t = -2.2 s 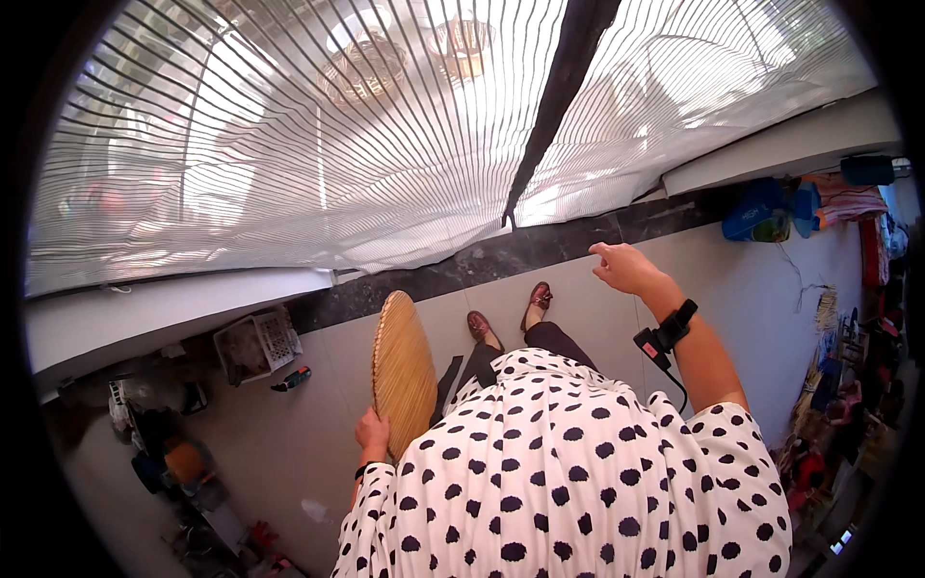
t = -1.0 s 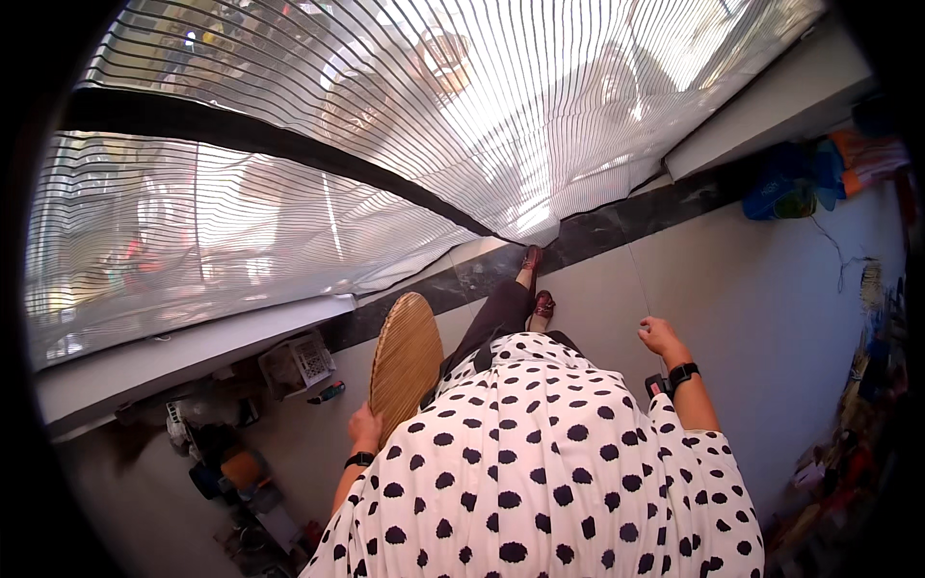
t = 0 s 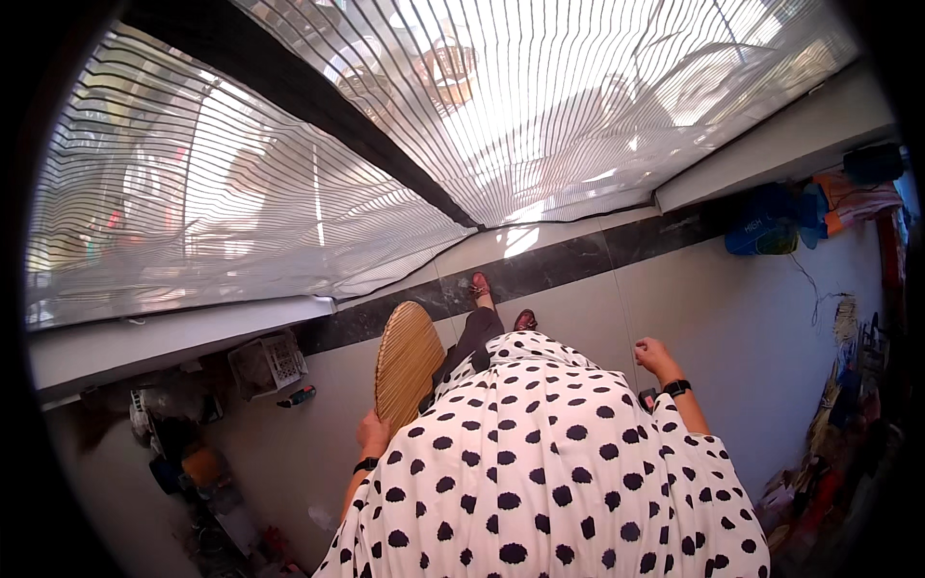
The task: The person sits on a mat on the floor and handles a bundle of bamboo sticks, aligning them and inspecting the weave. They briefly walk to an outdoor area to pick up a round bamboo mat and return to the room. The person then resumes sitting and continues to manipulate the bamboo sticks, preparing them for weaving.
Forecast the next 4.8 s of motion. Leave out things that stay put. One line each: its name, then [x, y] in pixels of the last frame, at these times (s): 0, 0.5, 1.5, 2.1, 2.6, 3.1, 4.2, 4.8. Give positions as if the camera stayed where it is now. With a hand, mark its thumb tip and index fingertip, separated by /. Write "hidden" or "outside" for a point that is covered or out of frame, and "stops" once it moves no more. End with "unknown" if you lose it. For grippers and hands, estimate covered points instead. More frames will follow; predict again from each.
round woven bamboo mat: [409, 367] [393, 382] [337, 395] [328, 422] [309, 415] [313, 408] [322, 398] [373, 345]
left hand: [386, 419]/[376, 409] [371, 420]/[360, 413] [327, 427]/[322, 422] [319, 453]/[320, 452] [312, 448]/[310, 448] [315, 445]/[318, 443] [308, 435]/[300, 430] [330, 369]/[324, 362]
right hand: [634, 349]/[634, 345] [630, 338]/[629, 334] [555, 381]/[557, 374] [457, 318]/[461, 316] [403, 286]/[407, 281] [382, 258]/[389, 256] [466, 399]/[473, 393] [534, 437]/[538, 433]

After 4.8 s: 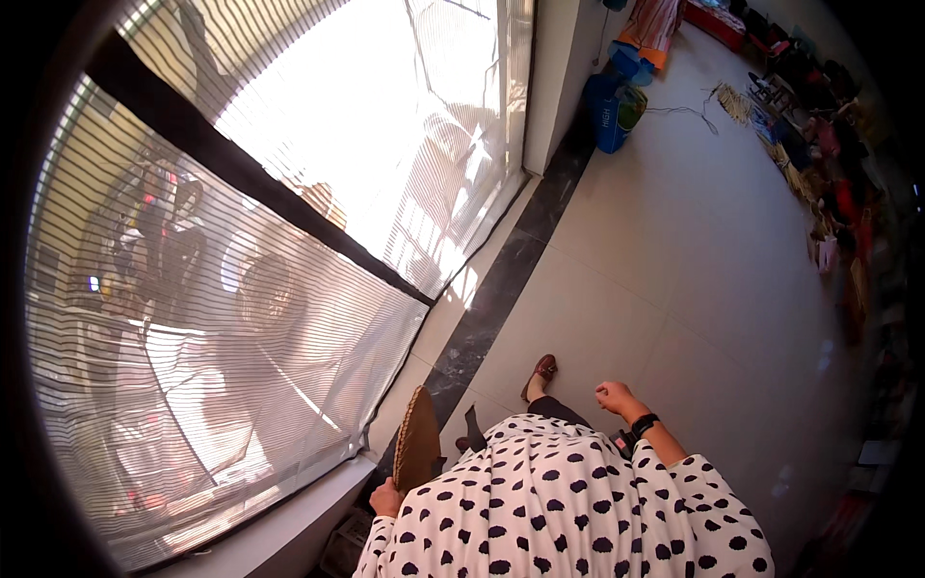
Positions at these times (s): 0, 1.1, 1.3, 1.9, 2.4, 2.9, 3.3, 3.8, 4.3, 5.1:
round woven bamboo mat: [418, 444] [478, 222] [483, 197] [494, 157] [528, 128] [577, 136] [622, 137] [698, 118] [722, 126] [777, 132]
left hand: [400, 489]/[391, 488] [442, 231]/[438, 227] [446, 207]/[443, 206] [460, 160]/[454, 162] [544, 124]/[540, 124] [569, 123]/[564, 123] [600, 125]/[596, 125] [681, 105]/[679, 105] [712, 113]/[708, 114] [772, 120]/[769, 120]
right hand: [598, 395]/[599, 390] [643, 295]/[644, 294] [645, 271]/[645, 271] [654, 237]/[655, 239] [660, 226]/[659, 232] [693, 217]/[690, 223] [718, 245]/[715, 250] [734, 262]/[733, 266] [787, 250]/[785, 252] [811, 250]/[807, 252]

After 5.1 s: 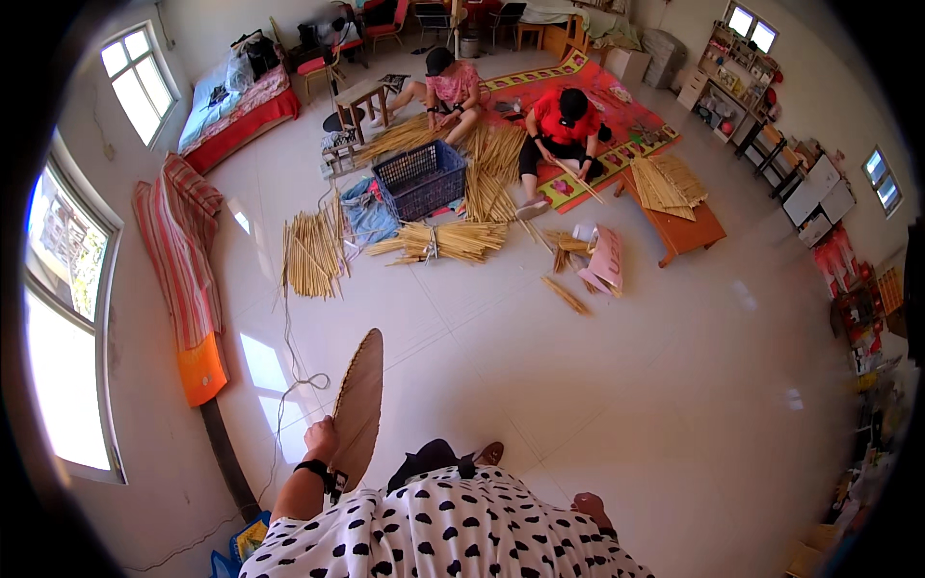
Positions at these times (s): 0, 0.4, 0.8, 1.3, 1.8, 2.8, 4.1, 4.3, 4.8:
round woven bamboo mat: [358, 409] [401, 342] [443, 303] [479, 239] [510, 206] [546, 213] [574, 201] stops
left hand: [332, 423]/[330, 425] [377, 342]/[371, 342] [434, 270]/[432, 274] [477, 201]/[472, 202] [505, 175]/[498, 177] [537, 183]/[534, 184] [516, 218]/[514, 221] [516, 214]/[514, 217] [537, 248]/[534, 248]
right hand: [574, 497]/[571, 499] [611, 443]/[610, 447] [619, 389]/[617, 392] [630, 334]/[627, 337] [645, 314]/[642, 318] [632, 285]/[629, 294] [627, 274]/[625, 278] [628, 288]/[626, 292] [653, 367]/[650, 371]

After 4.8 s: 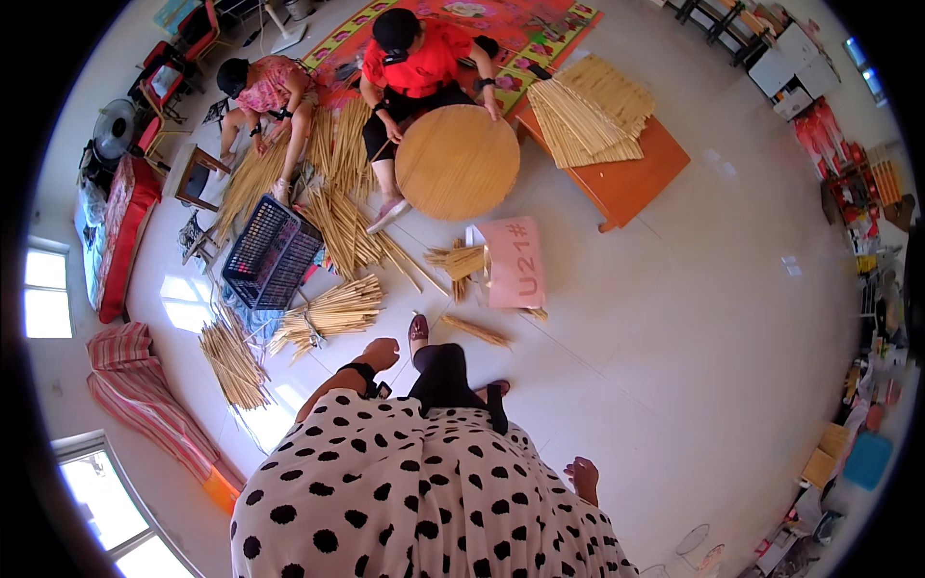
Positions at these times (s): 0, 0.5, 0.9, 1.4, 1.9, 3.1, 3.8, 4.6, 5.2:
left hand: [397, 354]/[397, 349] [457, 344]/[456, 340] [521, 324]/[519, 322] [570, 264]/[566, 262] [615, 317]/[608, 315] [675, 190]/[670, 193] [697, 158]/[694, 162] [707, 117]/[703, 121] [680, 86]/[679, 91]
right hand: [573, 463]/[572, 460] [618, 456]/[617, 453] [677, 400]/[674, 396] [715, 336]/[711, 335] [749, 288]/[746, 290] [772, 219]/[769, 220] [768, 160]/[765, 161] [741, 90]/[741, 93] [701, 43]/[700, 45]

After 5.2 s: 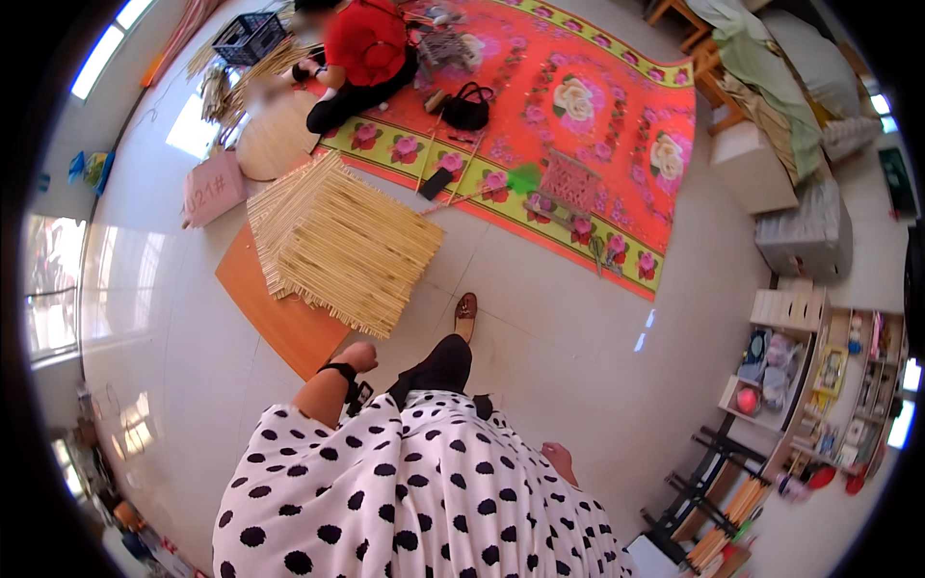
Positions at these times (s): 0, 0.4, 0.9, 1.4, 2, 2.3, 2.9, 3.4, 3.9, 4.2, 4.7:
left hand: [376, 368]/[372, 366] [418, 283]/[417, 283] [464, 374]/[466, 378] [516, 357]/[510, 358] [587, 304]/[577, 308] [600, 276]/[597, 278] [668, 245]/[662, 228] [596, 296]/[598, 293] [553, 246]/[551, 250] [531, 253]/[531, 257] [542, 251]/[541, 255]
right hand: [547, 448]/[548, 445] [611, 331]/[608, 327] [625, 194]/[623, 197] [526, 191]/[520, 188] [539, 204]/[529, 208] [540, 189]/[536, 189] [581, 155]/[586, 146] [469, 201]/[473, 200] [480, 262]/[482, 259] [475, 272]/[476, 270] [466, 287]/[467, 286]

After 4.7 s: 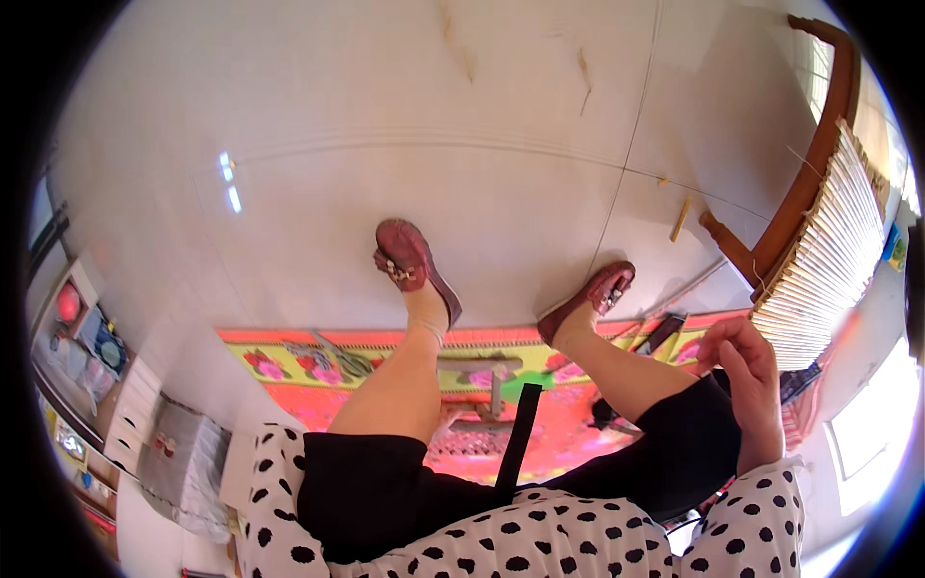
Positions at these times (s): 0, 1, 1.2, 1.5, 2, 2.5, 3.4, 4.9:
square bamboo stick mat: [824, 267] [824, 267] [824, 267] [824, 267] [824, 267] [824, 267] [804, 266] [792, 272]
left hand: [451, 310]/[446, 294] [491, 495]/[535, 492] outside [636, 541]/[669, 532] [666, 397]/[691, 383] [525, 424]/[554, 405] [478, 415]/[504, 390] [506, 355]/[517, 311]
right hand: [725, 347]/[713, 340] [630, 390]/[641, 362] [625, 376]/[635, 352] [626, 379]/[640, 349] [693, 485]/[694, 457] [753, 409]/[760, 389] [763, 328]/[761, 306] [745, 319]/[756, 310]

